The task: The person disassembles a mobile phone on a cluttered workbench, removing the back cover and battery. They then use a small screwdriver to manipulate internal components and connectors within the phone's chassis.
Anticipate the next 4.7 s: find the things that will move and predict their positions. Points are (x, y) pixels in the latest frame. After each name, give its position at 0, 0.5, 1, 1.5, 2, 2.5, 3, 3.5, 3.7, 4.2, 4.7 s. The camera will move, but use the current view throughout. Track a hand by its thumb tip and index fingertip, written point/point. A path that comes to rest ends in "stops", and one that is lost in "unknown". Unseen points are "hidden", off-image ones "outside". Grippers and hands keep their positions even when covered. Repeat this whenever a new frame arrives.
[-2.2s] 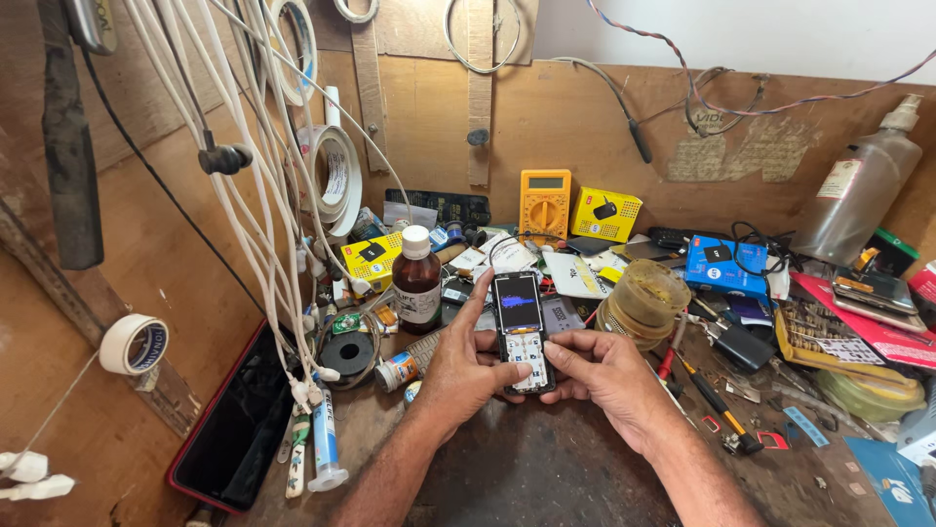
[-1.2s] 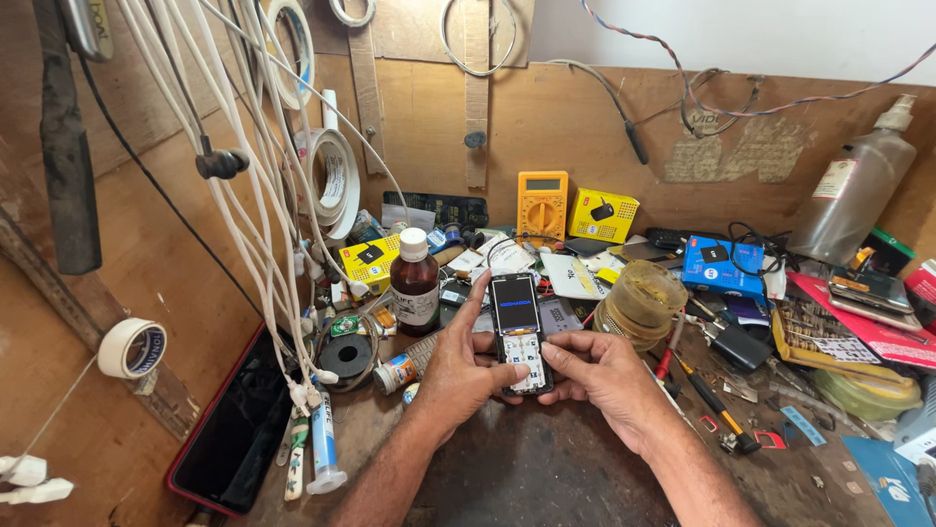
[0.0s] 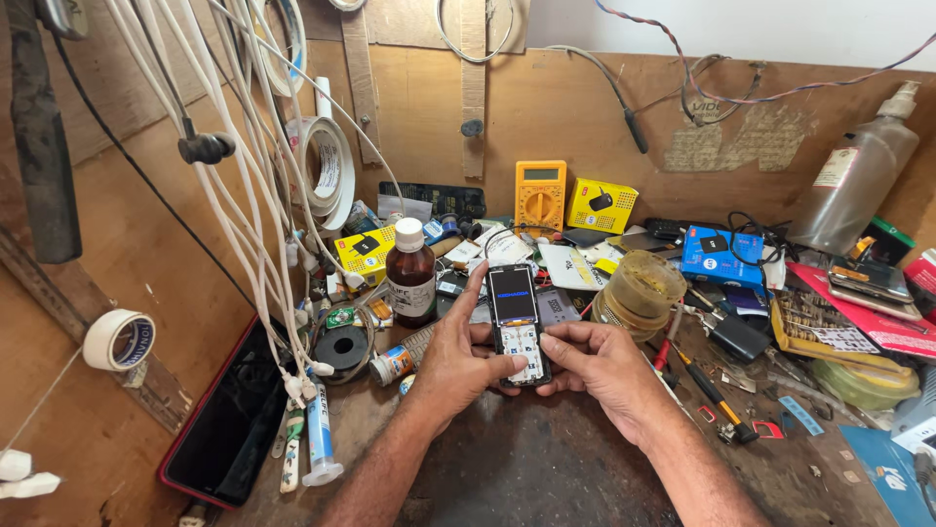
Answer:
phone body with screen and red battery: (516, 325) (516, 335) (517, 336) (516, 328) (539, 326) (548, 372) (543, 380) stops
left hand: (523, 364)/(480, 263) (487, 301)/(477, 288) (457, 284)/(482, 291) (451, 287)/(474, 290) (433, 283)/(455, 278) (452, 284)/(449, 282) (463, 298)/(458, 290) (475, 310)/(468, 294) (475, 310)/(468, 289) (478, 338)/(470, 295) (477, 348)/(469, 291)
right hand: (548, 339)/(533, 341) (551, 335)/(536, 339) (542, 334)/(535, 338) (509, 360)/(538, 312) (525, 350)/(558, 311) (542, 405)/(553, 349) (539, 416)/(553, 361) (536, 421)/(550, 366) (539, 411)/(547, 351) (551, 364)/(564, 340) (537, 412)/(537, 351)

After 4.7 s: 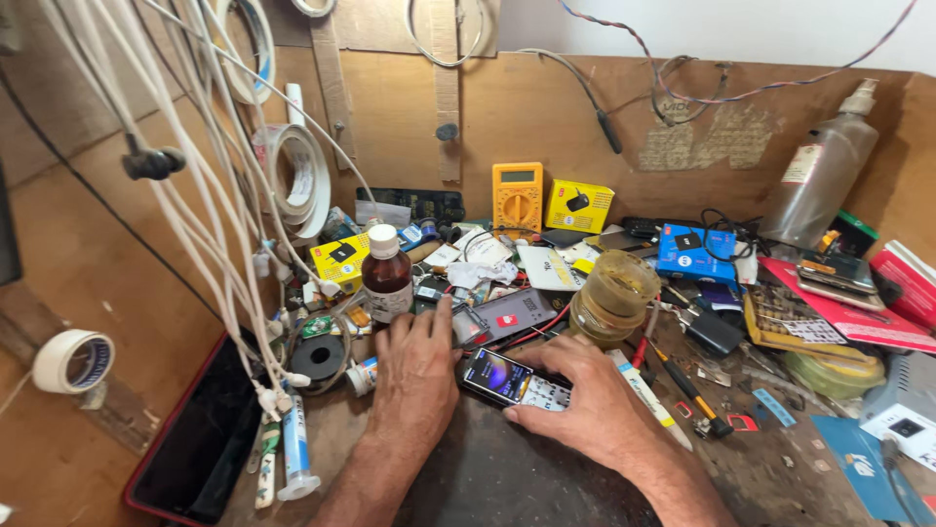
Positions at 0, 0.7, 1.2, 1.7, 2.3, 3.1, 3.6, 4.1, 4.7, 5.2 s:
phone front cover with clear window: (464, 325) (464, 320) (479, 318) (497, 314) (532, 299) (493, 320) (479, 328) (500, 325) stops
rubber phone keypad, black with white back: hidden (454, 350) (459, 347) (473, 349) (487, 349) (504, 349) (487, 354) (505, 358) (503, 357) (499, 374)
left hand: (454, 354)/(444, 297) (478, 339)/(446, 280) (498, 337)/(451, 278) (510, 338)/(494, 323) (552, 300)/(508, 278) (491, 307)/(490, 284) (441, 288)/(474, 273) (468, 297)/(499, 279) (452, 289)/(489, 266) (466, 293)/(504, 276)
right hand: (513, 417)/(512, 356) (510, 415)/(513, 359) (494, 402)/(512, 354) (503, 378)/(519, 338) (540, 347)/(535, 304) (556, 332)/(552, 312) (602, 313)/(595, 315) (487, 366)/(510, 282) (555, 330)/(568, 310) (486, 350)/(481, 301)

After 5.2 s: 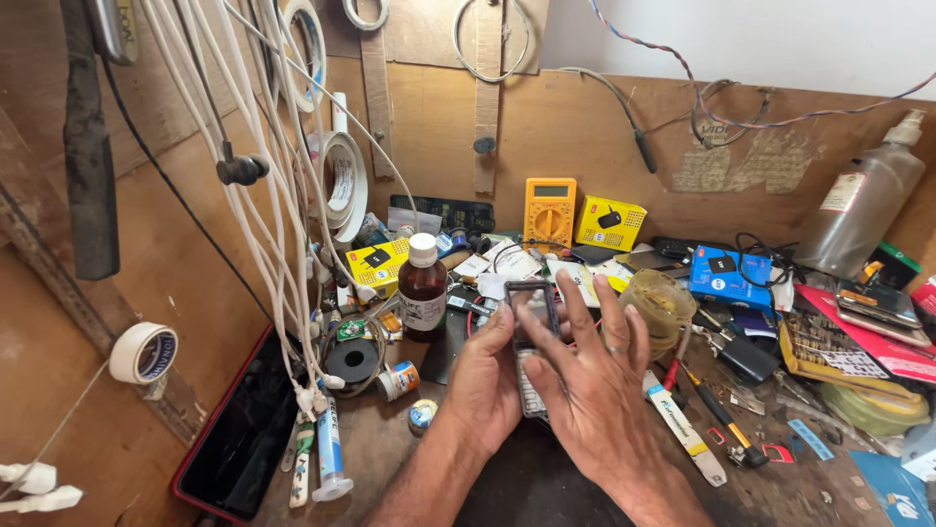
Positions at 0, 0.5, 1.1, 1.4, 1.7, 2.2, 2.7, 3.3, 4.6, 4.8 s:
phone front cover with clear window: (534, 337) (534, 342) (534, 344) (534, 342) (527, 336) (545, 337) (543, 352) (538, 357) (577, 341) (562, 338)
rubber phone keypad, black with white back: (532, 385) (531, 387) (531, 386) (530, 384) (534, 367) (561, 368) (559, 378) (556, 383) (567, 392) (570, 390)
left hand: (503, 303)/(541, 288) (504, 304)/(547, 289) (505, 303)/(547, 288) (503, 303)/(546, 289) (492, 295)/(520, 276) (552, 341)/(533, 297) (508, 300)/(506, 298) (510, 301)/(495, 290) (477, 287)/(495, 288) (526, 321)/(528, 303)
right hand: (526, 361)/(521, 312) (530, 360)/(527, 322) (532, 360)/(529, 324) (533, 362)/(532, 326) (533, 384)/(548, 340) (578, 347)/(574, 349) (573, 352)/(566, 359) (568, 354)/(560, 359) (566, 365)/(601, 334) (564, 366)/(595, 331)

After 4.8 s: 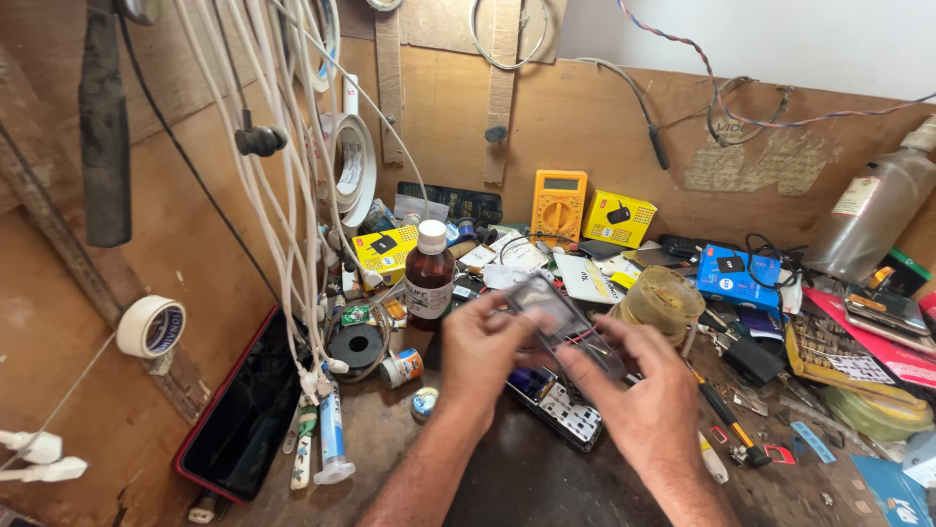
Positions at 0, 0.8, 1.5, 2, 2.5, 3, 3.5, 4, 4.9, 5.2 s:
phone front cover with clear window: (567, 331) (502, 346) (517, 336) (511, 321) (504, 312) (508, 314) (524, 331) (525, 333) (556, 314) (561, 316)
rubber phone keypad, black with white back: (573, 384) (583, 378) (569, 322) (523, 338) (519, 335) (522, 337) (534, 349) (538, 352) (577, 348) (578, 351)
left hand: (532, 313)/(534, 295) (484, 276)/(511, 287) (470, 289)/(514, 285) (469, 285)/(515, 280) (455, 276)/(500, 266) (459, 272)/(508, 264) (473, 285)/(518, 283) (494, 295)/(520, 292) (554, 342)/(550, 320) (553, 340)/(551, 320)
right hand: (569, 359)/(601, 325) (558, 391)/(595, 354) (577, 334)/(575, 303) (547, 372)/(516, 333) (553, 385)/(571, 344) (533, 401)/(555, 347) (542, 400)/(561, 343) (552, 389)/(548, 362) (606, 333)/(593, 332) (609, 338)/(596, 335)

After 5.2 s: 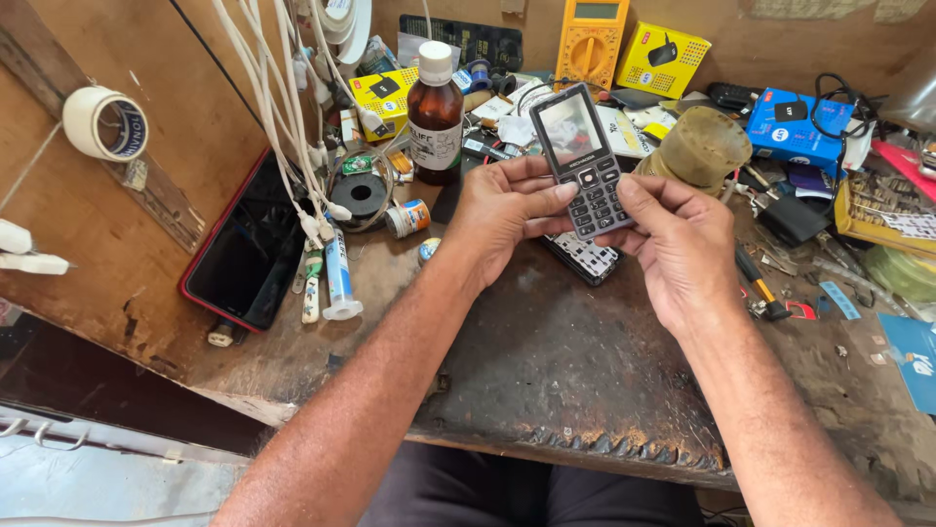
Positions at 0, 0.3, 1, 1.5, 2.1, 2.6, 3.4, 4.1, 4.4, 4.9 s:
phone body with screen and red battery: (576, 250) (576, 250) (576, 250) (576, 250) (576, 250) (576, 250) (576, 250) (576, 250) (576, 250) (553, 219)
phone front cover with clear window: (581, 162) (586, 170) (575, 177) (587, 175) (580, 180) (594, 176) (597, 180) (593, 189) (579, 208) (563, 225)
rubber phone keypad, black with white back: (597, 198) (599, 203) (592, 206) (606, 202) (597, 206) (609, 204) (612, 207) (611, 215) (602, 229) (587, 242)
left hand: (569, 189)/(569, 170) (568, 194)/(568, 176) (565, 198)/(564, 185) (561, 162)/(571, 176) (493, 102)/(548, 156) (498, 110)/(552, 152) (573, 287)/(549, 179) (489, 228)/(486, 181) stops
right hand: (634, 185)/(619, 184) (631, 190)/(621, 188) (560, 232)/(606, 169) (578, 221)/(622, 169) (572, 224)/(608, 187) (584, 212)/(615, 189) (588, 212)/(615, 196) (584, 227)/(622, 198) (571, 243)/(608, 214) (564, 266)/(592, 218)

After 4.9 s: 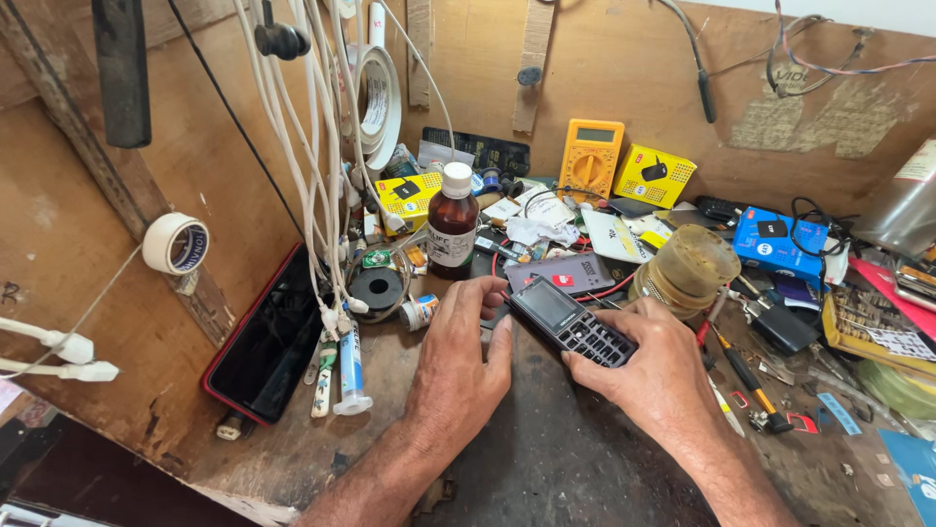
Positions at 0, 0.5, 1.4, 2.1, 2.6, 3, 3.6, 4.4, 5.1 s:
phone body with screen and red battery: (567, 328) (564, 328) (569, 332) (578, 326) (579, 323) (574, 329) (571, 307) (590, 302) (585, 285)
phone front cover with clear window: (572, 322) (570, 324) (571, 327) (575, 322) (575, 319) (569, 324) (563, 300) (587, 292) hidden
left hand: (505, 325)/(498, 287) (505, 325)/(496, 287) (506, 324)/(500, 285) (521, 287)/(513, 284) (525, 284)/(523, 288) (521, 287)/(521, 268) (544, 307)/(549, 276) (540, 300)/(540, 261) (568, 272)/(548, 197)
right hand: (574, 362)/(599, 316) (571, 363)/(598, 317) (567, 373)/(593, 310) (568, 366)/(594, 322) (568, 361)/(597, 315) (565, 362)/(575, 311) (591, 329)/(593, 304) (595, 317)/(603, 293) (605, 304)/(619, 270)

